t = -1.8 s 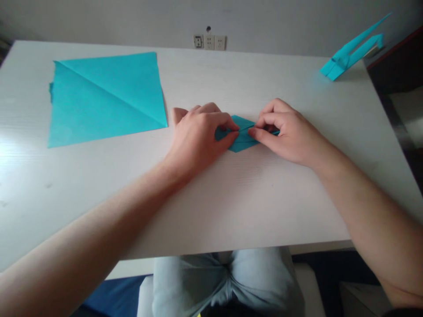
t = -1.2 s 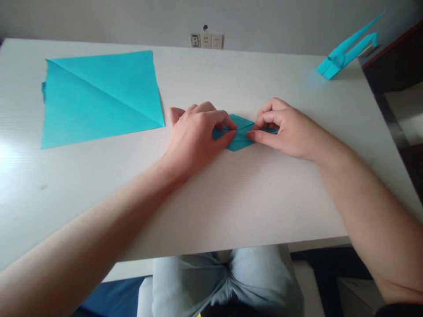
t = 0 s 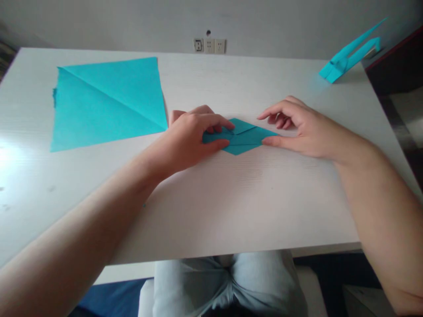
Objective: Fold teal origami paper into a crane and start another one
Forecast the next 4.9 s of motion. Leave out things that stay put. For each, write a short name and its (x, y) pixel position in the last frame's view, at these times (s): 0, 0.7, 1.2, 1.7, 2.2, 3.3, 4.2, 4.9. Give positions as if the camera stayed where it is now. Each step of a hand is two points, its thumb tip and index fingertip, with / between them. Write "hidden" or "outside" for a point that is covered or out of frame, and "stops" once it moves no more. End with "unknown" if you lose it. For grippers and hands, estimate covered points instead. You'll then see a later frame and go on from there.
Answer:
partly folded teal origami paper: (239, 137) (238, 136) (239, 138) (244, 129) (243, 130) (242, 144) (243, 151) (242, 143)
left hand: (221, 141)/(231, 131) (219, 141)/(219, 123) (220, 144)/(218, 123) (229, 128)/(224, 113) (229, 140)/(224, 135) (219, 138)/(228, 139) (232, 162)/(234, 157) (230, 152)/(234, 153)
right hand: (258, 144)/(255, 124) (254, 131)/(261, 136) (241, 136)/(258, 132) (250, 130)/(267, 123) (249, 135)/(249, 115) (245, 150)/(241, 143) (247, 162)/(250, 161) (244, 156)/(251, 157)

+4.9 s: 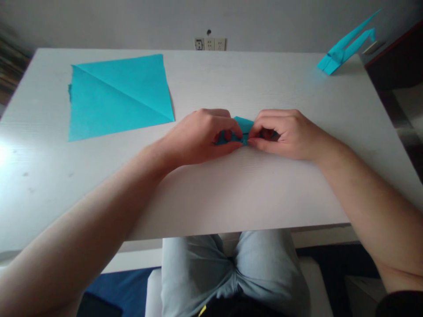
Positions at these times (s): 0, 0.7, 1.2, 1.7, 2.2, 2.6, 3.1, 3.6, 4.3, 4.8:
partly folded teal origami paper: (243, 132) (240, 131) (239, 130) (239, 129) (239, 129) (238, 129) (239, 131) (238, 130) (241, 145) (235, 139)
left hand: (233, 140)/(237, 142) (231, 134)/(225, 138) (227, 134)/(221, 138) (229, 134)/(221, 137) (235, 137)/(226, 135) (237, 137)/(226, 135) (228, 140)/(221, 136) (224, 138)/(219, 134) (229, 135)/(226, 128) (227, 141)/(229, 128)
right hand: (245, 144)/(252, 145) (242, 135)/(248, 135) (237, 139)/(250, 135) (237, 139)/(251, 134) (238, 140)/(248, 132) (238, 143)/(246, 132) (248, 143)/(245, 132) (259, 140)/(248, 132) (245, 148)/(240, 136) (250, 143)/(240, 138)

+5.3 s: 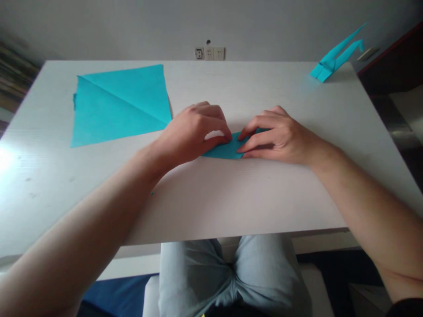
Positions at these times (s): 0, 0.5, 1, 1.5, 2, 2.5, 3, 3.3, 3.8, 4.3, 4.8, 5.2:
partly folded teal origami paper: (234, 147) (238, 140) (238, 139) (237, 139) (236, 139) (235, 138) (236, 137) (235, 138) (233, 139) (238, 136) (240, 119) (229, 86)
left hand: (223, 138)/(230, 142) (229, 146)/(231, 149) (228, 141)/(225, 144) (226, 142)/(221, 145) (225, 141)/(221, 144) (224, 141)/(221, 143) (232, 142)/(222, 143) (227, 143)/(219, 137) (217, 148)/(206, 138) (231, 145)/(219, 130) (237, 135)/(226, 131) (252, 98)/(226, 113)
right hand: (242, 152)/(239, 153) (238, 150)/(242, 149) (236, 147)/(247, 142) (237, 145)/(244, 141) (237, 143)/(244, 140) (237, 144)/(243, 140) (236, 144)/(241, 139) (236, 146)/(240, 138) (242, 142)/(247, 135) (251, 143)/(253, 125) (254, 127)/(255, 103) (224, 109)/(245, 113)

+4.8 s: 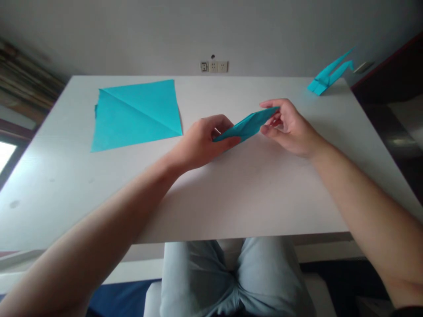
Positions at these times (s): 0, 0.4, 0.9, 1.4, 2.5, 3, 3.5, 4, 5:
partly folded teal origami paper: (243, 129) (234, 102) (236, 97) (234, 96) (233, 90) (240, 100) (241, 97) (242, 100) (244, 95)
left hand: (240, 143)/(230, 140) (254, 114)/(231, 124) (252, 101)/(238, 120) (254, 102)/(231, 114) (256, 99)/(232, 125) (240, 113)/(218, 107) (237, 116)/(224, 109) (241, 117)/(229, 116) (242, 111)/(226, 108)
right hand: (256, 136)/(257, 114) (231, 122)/(247, 124) (231, 121)/(254, 111) (235, 120)/(251, 112) (230, 120)/(251, 102) (239, 117)/(251, 124) (242, 115)/(250, 127) (241, 116)/(248, 125) (234, 121)/(251, 125)

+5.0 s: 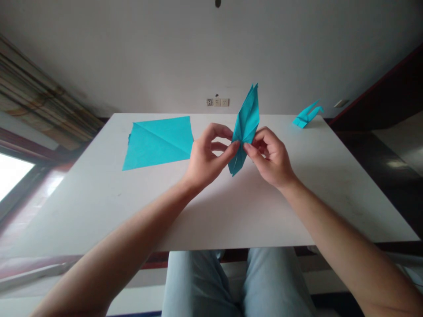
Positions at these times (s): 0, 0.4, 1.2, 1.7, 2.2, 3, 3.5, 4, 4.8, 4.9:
partly folded teal origami paper: (244, 132) (250, 131) (253, 133) (253, 132) (249, 137) (256, 141) (259, 139) (252, 133) (242, 130) (242, 131)
left hand: (243, 143)/(232, 140) (242, 148)/(235, 146) (247, 146)/(243, 148) (251, 146)/(242, 147) (248, 155)/(237, 137) (245, 155)/(238, 138) (255, 164)/(243, 147) (248, 151)/(236, 136) (245, 150)/(235, 145) (243, 148)/(234, 142)
right hand: (238, 149)/(250, 151) (240, 149)/(246, 153) (245, 144)/(252, 152) (246, 146)/(248, 151) (243, 153)/(240, 155) (235, 166)/(230, 151) (243, 155)/(243, 161) (240, 151)/(242, 145) (234, 157)/(244, 147) (235, 155)/(244, 146)

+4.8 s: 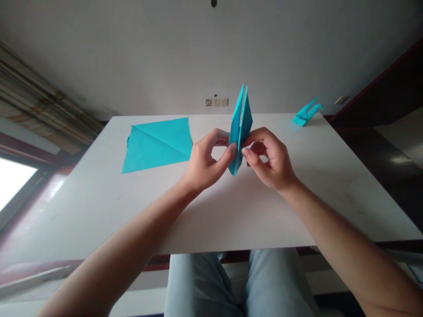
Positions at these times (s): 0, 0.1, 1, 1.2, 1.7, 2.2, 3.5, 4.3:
partly folded teal origami paper: (239, 131) (239, 131) (241, 139) (242, 139) (241, 139) (239, 140) (245, 182) (244, 185)
left hand: (243, 151)/(233, 146) (242, 149)/(232, 143) (238, 142)/(229, 146) (238, 142)/(227, 136) (239, 144)/(230, 139) (240, 141)/(227, 131) (239, 190)/(246, 180) (235, 176)/(235, 176)
right hand: (232, 158)/(242, 148) (233, 156)/(242, 147) (232, 161)/(244, 142) (234, 158)/(248, 141) (233, 152)/(247, 134) (235, 147)/(242, 150) (249, 171)/(249, 165) (246, 186)/(246, 181)

